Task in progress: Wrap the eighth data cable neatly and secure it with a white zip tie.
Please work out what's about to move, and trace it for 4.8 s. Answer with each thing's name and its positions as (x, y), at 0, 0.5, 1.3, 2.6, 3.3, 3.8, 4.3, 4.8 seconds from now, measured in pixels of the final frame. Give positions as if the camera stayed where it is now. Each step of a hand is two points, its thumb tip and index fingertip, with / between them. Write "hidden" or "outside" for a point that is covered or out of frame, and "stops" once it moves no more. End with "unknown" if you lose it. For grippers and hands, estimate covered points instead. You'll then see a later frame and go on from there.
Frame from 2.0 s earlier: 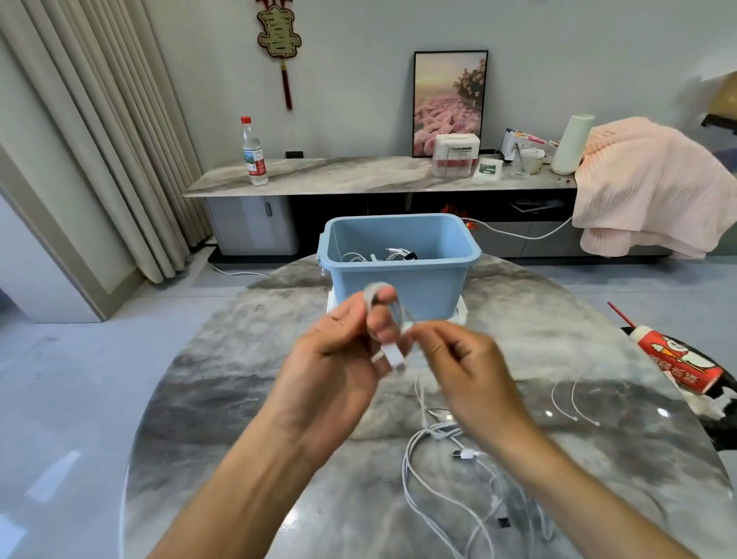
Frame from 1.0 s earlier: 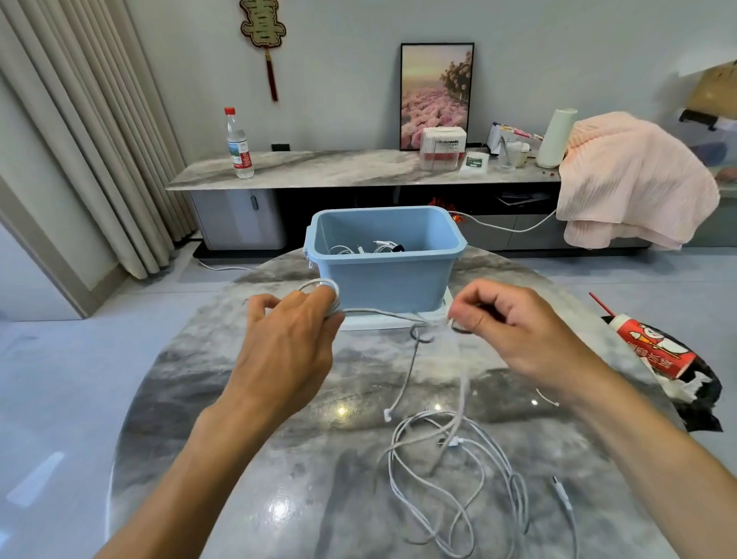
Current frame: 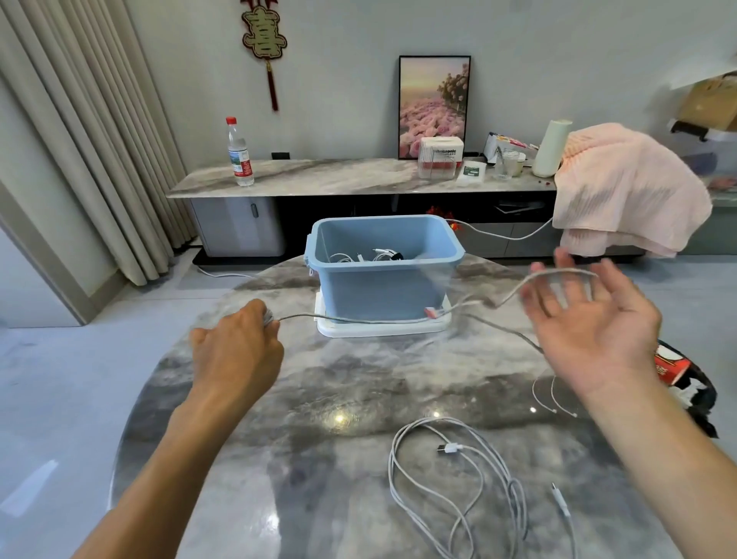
light grey data cable: (397, 319) (347, 296) (358, 322) (384, 328) (276, 286) (214, 276) (164, 251) (361, 304)
left hand: (262, 313)/(258, 329) (175, 283)/(179, 313) (355, 325)/(339, 346) (387, 341)/(386, 358) (248, 273)/(258, 252) unknown
right hand: (589, 261)/(577, 257) (579, 334)/(560, 343) (414, 308)/(375, 337) (409, 332)/(425, 343) (358, 404)/(370, 402) (494, 343)/(492, 360) (520, 389)/(511, 360) (376, 315)/(364, 324)

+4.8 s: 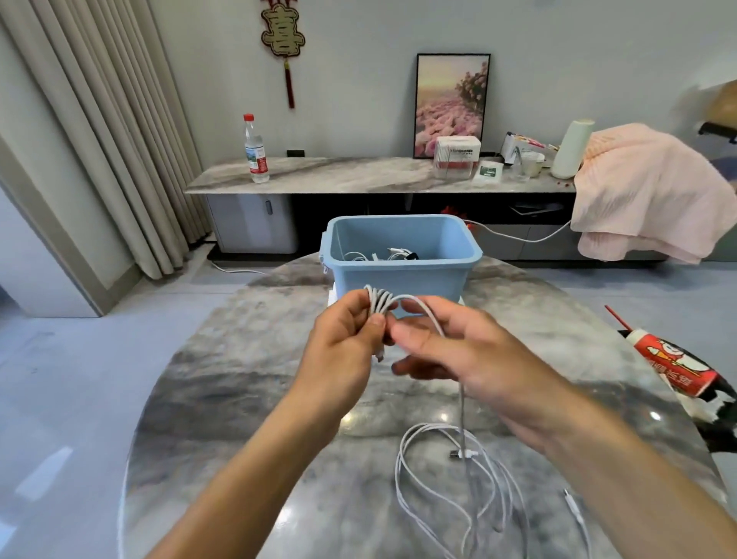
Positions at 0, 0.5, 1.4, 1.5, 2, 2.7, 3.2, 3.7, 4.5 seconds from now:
light grey data cable: (381, 303) (372, 310) (396, 319) (351, 277) (352, 280) (414, 361) (383, 315) (364, 305) (427, 356)
left hand: (378, 320)/(394, 317) (358, 292)/(382, 285) (385, 306)/(418, 316) (324, 276)/(357, 256) (354, 300)/(369, 301) (404, 340)/(415, 382) (375, 305)/(404, 313) (354, 292)/(377, 293) (443, 365)/(426, 374)
right hand: (398, 316)/(384, 324) (394, 342)/(377, 367) (438, 319)/(458, 364) (412, 356)/(429, 380) (423, 446)/(393, 446) (531, 326)/(492, 329) (471, 288)/(464, 321) (393, 371)/(392, 394) (452, 362)/(458, 356)

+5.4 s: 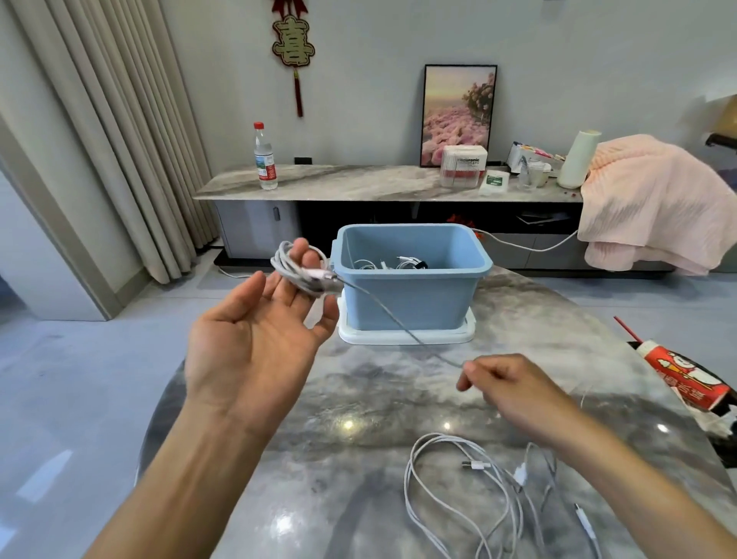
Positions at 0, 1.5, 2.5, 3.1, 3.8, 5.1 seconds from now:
light grey data cable: (304, 270) (397, 321) (374, 342) (405, 355) (417, 368) (443, 367)
left hand: (272, 277)/(297, 249) (410, 337)/(418, 320) (379, 326)/(380, 349) (406, 324)/(402, 364) (418, 332)/(444, 349) (445, 352)/(465, 367)
right hand: (463, 361)/(461, 392) (427, 347)/(449, 415) (488, 321)/(482, 312) (446, 329)/(433, 305) (434, 328)/(425, 362) (458, 324)/(441, 351)

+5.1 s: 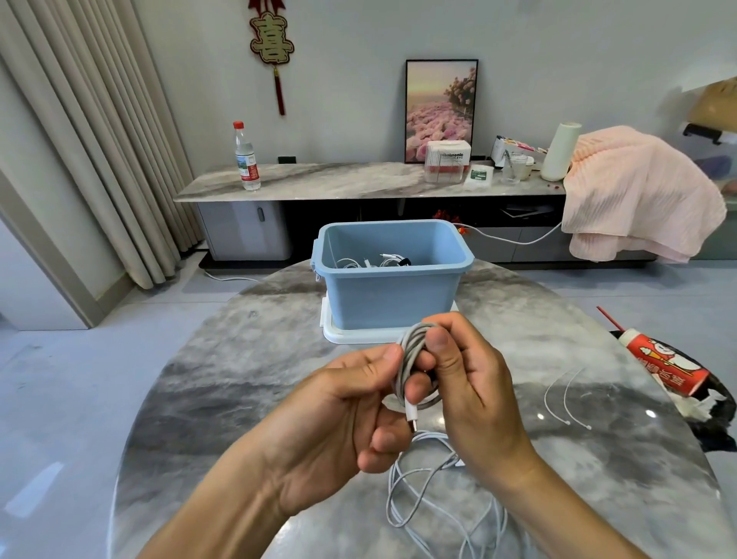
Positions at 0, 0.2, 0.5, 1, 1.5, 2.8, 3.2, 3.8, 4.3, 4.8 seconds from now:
light grey data cable: (413, 365) (420, 360) (406, 350) (359, 327) (406, 361) (380, 343) (413, 373) (376, 343) (411, 376) (404, 382)
left hand: (414, 350)/(434, 365) (418, 357)/(444, 377) (396, 337)/(404, 350) (370, 342)/(369, 357) (402, 368)/(399, 386) (388, 352)/(380, 369) (392, 349)/(390, 371) (398, 360)/(382, 371) (410, 362)/(414, 390) (409, 375)/(418, 386)
right hand: (428, 321)/(413, 349) (440, 322)/(412, 348) (437, 329)/(391, 360) (347, 407)/(375, 439) (415, 355)/(440, 361) (401, 382)/(425, 384) (446, 324)/(436, 348) (382, 463)/(396, 448) (409, 369)/(448, 372) (414, 332)/(410, 343)

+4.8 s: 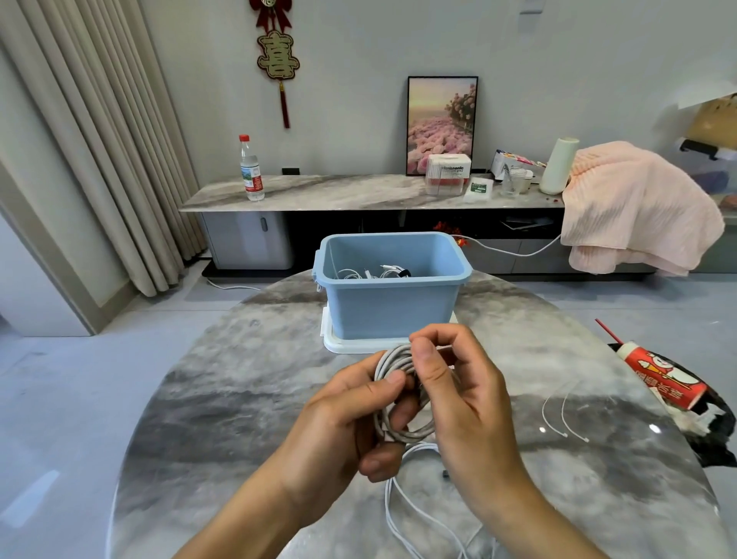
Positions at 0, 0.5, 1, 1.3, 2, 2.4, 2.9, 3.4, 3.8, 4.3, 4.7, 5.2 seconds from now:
light grey data cable: (401, 392) (400, 394) (403, 393) (401, 393) (382, 373) (393, 382) (389, 380) (410, 382) (419, 399) (418, 399) (418, 410) (417, 427)
left hand: (406, 385)/(414, 396) (416, 380)/(417, 401) (412, 374)/(427, 374) (403, 364)/(414, 385) (370, 348)/(392, 370) (378, 356)/(384, 382) (379, 353)/(393, 380) (405, 377)/(419, 391) (415, 408)/(409, 379) (414, 410)/(417, 395) (423, 427)/(422, 409) (452, 446)/(447, 396)
right hand: (410, 343)/(407, 354) (419, 344)/(405, 384) (415, 340)/(411, 382) (419, 355)/(408, 398) (416, 362)/(405, 382) (421, 352)/(389, 391) (414, 351)/(390, 385) (413, 361)/(406, 385) (417, 376)/(432, 400) (416, 364)/(430, 399) (417, 373)/(423, 403) (405, 393)/(427, 419)

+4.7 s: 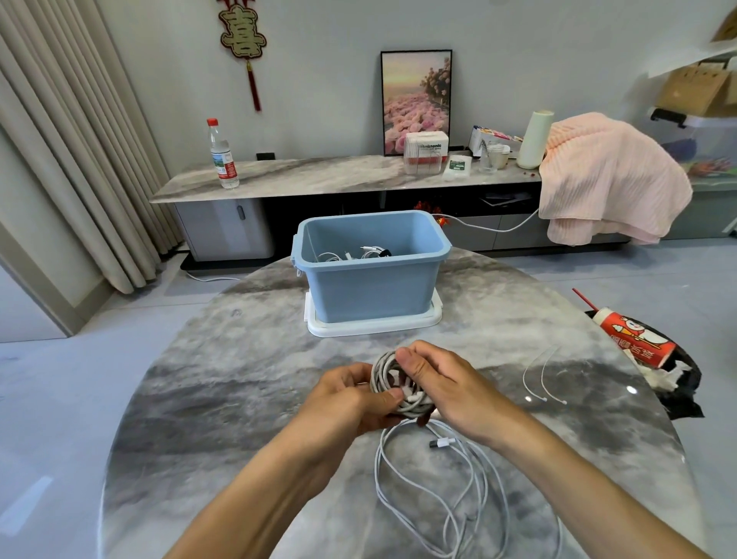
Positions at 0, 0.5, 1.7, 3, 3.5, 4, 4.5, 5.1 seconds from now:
light grey data cable: (400, 384) (399, 400) (399, 381) (385, 355) (388, 356) (361, 333) (370, 348) (391, 370)
white zip tie: (524, 379) (524, 379) (527, 377) (470, 345) (410, 367) (319, 336) (383, 361) (394, 326)
left hand: (405, 399)/(404, 383) (432, 415)/(426, 368) (423, 402)/(413, 355) (411, 379)/(396, 323) (407, 376)/(397, 323) (371, 342)/(368, 311) (385, 352)/(385, 328) (405, 361)/(416, 341)
right hand: (397, 347)/(405, 378) (386, 368)/(409, 392) (532, 385)/(536, 393) (526, 371)/(526, 376) (431, 323)/(431, 347) (413, 367)/(405, 358) (394, 366)/(385, 370) (407, 339)/(394, 345)

